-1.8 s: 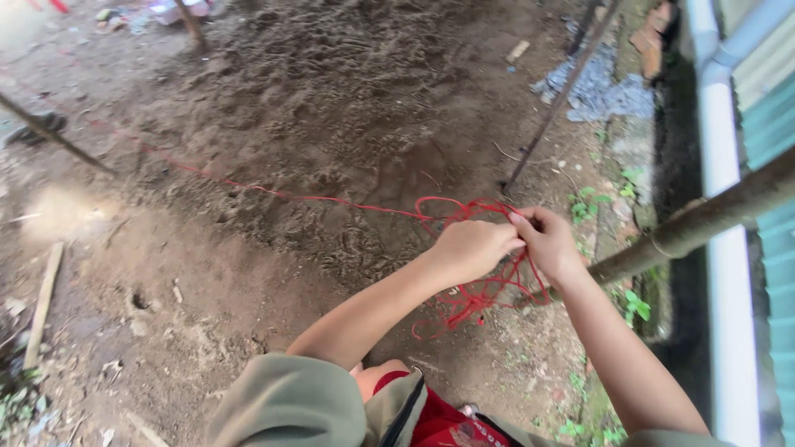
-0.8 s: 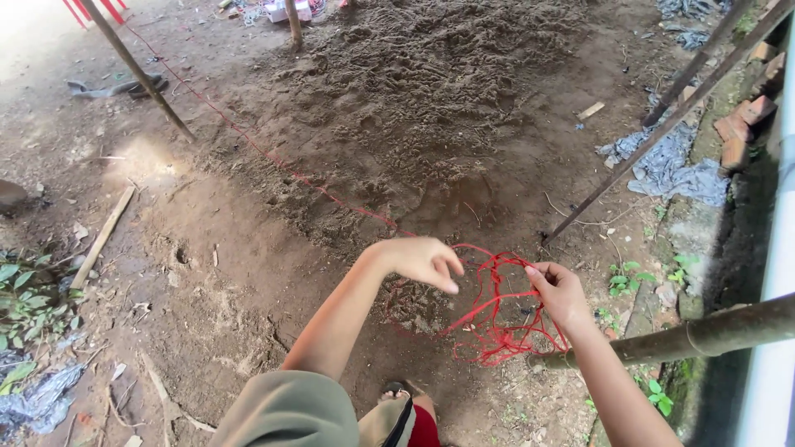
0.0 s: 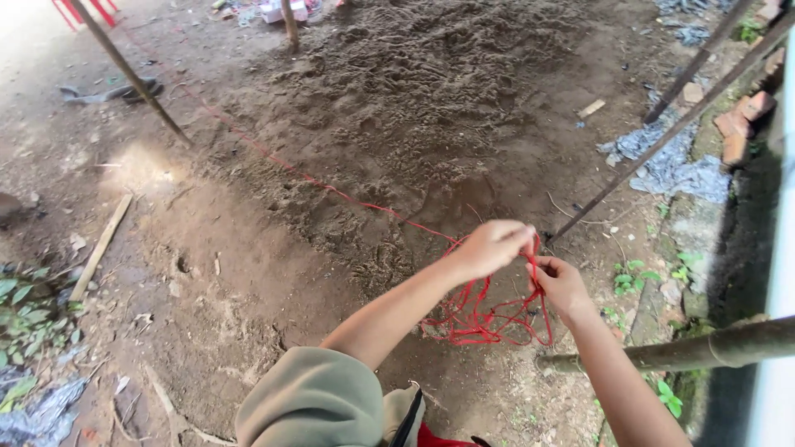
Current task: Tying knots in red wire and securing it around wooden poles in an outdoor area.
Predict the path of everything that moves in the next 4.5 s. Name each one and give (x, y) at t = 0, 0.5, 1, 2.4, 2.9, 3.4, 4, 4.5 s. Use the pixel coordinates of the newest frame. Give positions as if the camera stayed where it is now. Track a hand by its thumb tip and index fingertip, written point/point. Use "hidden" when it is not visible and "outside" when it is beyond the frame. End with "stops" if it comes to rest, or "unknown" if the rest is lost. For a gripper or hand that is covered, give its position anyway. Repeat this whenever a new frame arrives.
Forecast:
tangled red wire: (484, 296) (529, 274) (537, 280) (544, 294) (525, 291) (511, 298) (527, 303) (547, 302)
left hand: (528, 232)/(532, 254) (469, 145)/(498, 172) (420, 121)/(463, 131) (422, 228)/(421, 237) (526, 298)/(522, 289) (509, 300)/(506, 296) (476, 292)/(479, 299) (521, 297)/(514, 270)
right hand: (527, 266)/(528, 263) (548, 282)/(549, 279) (551, 281)/(556, 276) (567, 274)/(587, 269) (537, 274)/(560, 259) (523, 284)/(548, 273) (583, 275)/(591, 264) (605, 271)/(604, 265)

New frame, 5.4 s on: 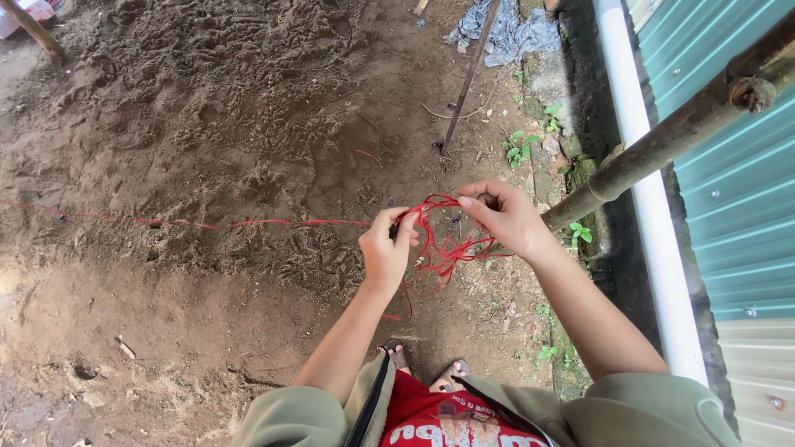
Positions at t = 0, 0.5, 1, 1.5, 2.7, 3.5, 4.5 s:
tangled red wire: (435, 242) (427, 251) (426, 263) (440, 261) (430, 259) (427, 276) (438, 276)
left hand: (413, 212)/(410, 212) (415, 207)/(412, 201) (414, 226)/(411, 220) (432, 230)/(430, 223) (424, 238)/(426, 233) (421, 233)/(422, 231) (449, 238)/(447, 215)
right hand: (465, 200)/(460, 193) (471, 202)/(460, 209) (475, 199)/(470, 215) (469, 213)/(457, 224) (422, 302)/(432, 295) (427, 239)/(425, 231) (453, 223)/(458, 224)

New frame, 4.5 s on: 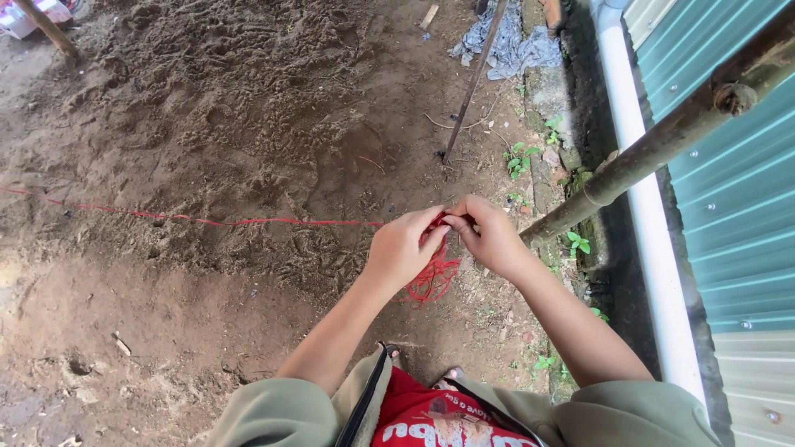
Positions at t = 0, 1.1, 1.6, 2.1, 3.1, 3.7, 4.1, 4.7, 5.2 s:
tangled red wire: (432, 267) (352, 258) (355, 256) (323, 250) (348, 221) (370, 245) (362, 255) (343, 272) (292, 273)
left hand: (444, 230)/(443, 209) (357, 220)/(355, 226) (331, 230)/(331, 231) (326, 197)/(334, 200) (297, 127)/(327, 132) (268, 205)/(220, 178) (321, 233)/(325, 224) (298, 256)/(306, 250) (310, 180)/(317, 181)

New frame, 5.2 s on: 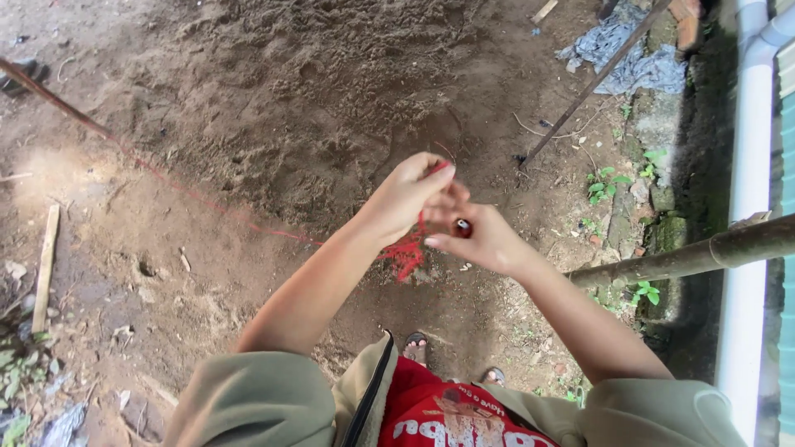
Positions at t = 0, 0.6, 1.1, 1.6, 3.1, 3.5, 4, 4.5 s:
tangled red wire: (406, 252) (483, 241) (543, 244) (572, 256) (498, 241) (537, 203) (533, 201) (517, 206)
left hand: (453, 165)/(452, 166) (480, 252)/(473, 218) (521, 244)/(506, 220) (560, 270)/(562, 246) (567, 187)/(503, 148) (532, 192)/(521, 191) (524, 190)/(525, 194) (527, 151)/(525, 164)
right hand: (420, 247)/(440, 241) (721, 66)/(681, 101) outside outside (521, 211)/(528, 203) (663, 107)/(657, 124) (642, 111)/(643, 107) (601, 143)/(597, 142)

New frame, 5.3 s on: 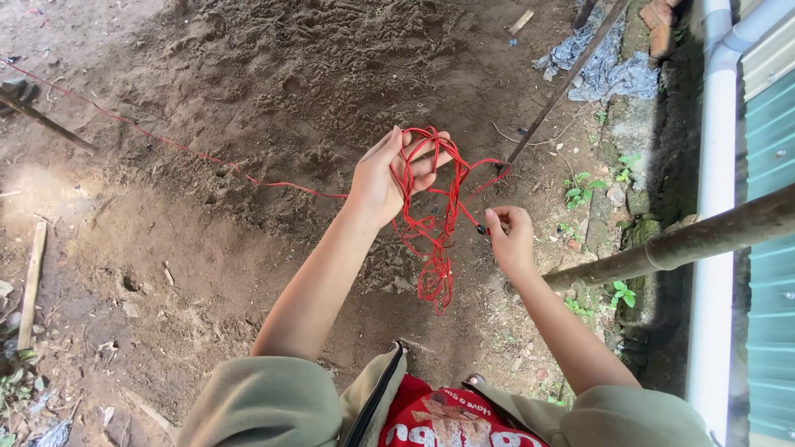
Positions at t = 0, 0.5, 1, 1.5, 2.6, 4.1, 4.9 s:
tangled red wire: (447, 214) (439, 215) (449, 223) (447, 246) (450, 261) (519, 251) (560, 259)
left hand: (398, 127)/(410, 141) (405, 131)/(414, 147) (423, 159)/(427, 177) (444, 203)/(445, 212) (461, 279)/(449, 243) (465, 268)/(463, 233) (486, 257)/(491, 254)
right hand: (490, 212)/(493, 215) (464, 204)/(457, 200) (504, 179)/(494, 188) (477, 172)/(467, 185) (559, 113)/(544, 119) (573, 259)/(561, 273) (641, 261)/(634, 271)

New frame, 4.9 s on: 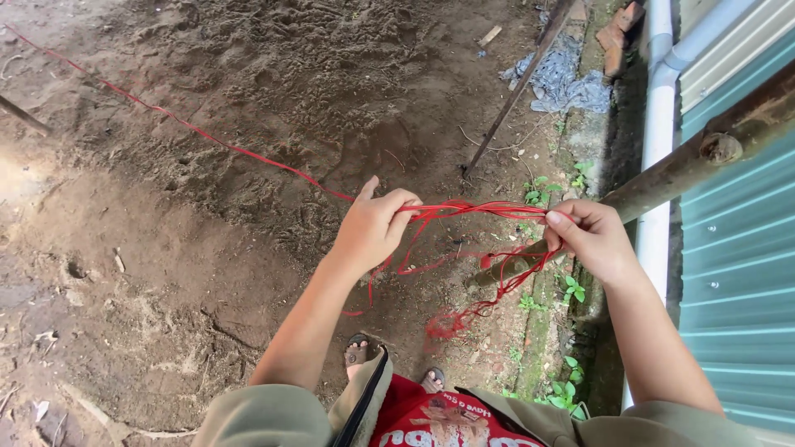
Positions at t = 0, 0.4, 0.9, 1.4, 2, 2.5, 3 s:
tangled red wire: (478, 211) (475, 193) (483, 185) (479, 217) (485, 222) (515, 257) (537, 303)
left hand: (412, 209)/(417, 206) (411, 221)/(396, 205) (448, 238)/(417, 212) (302, 209)/(293, 213) (424, 177)/(436, 157) (482, 191)/(479, 196) (470, 104)/(474, 117)
right hand: (548, 213)/(543, 223) (559, 197)/(558, 220) (579, 189)/(569, 208) (539, 220)/(547, 240) (526, 231)/(526, 243) (515, 247)/(516, 248) (531, 307)/(533, 304)

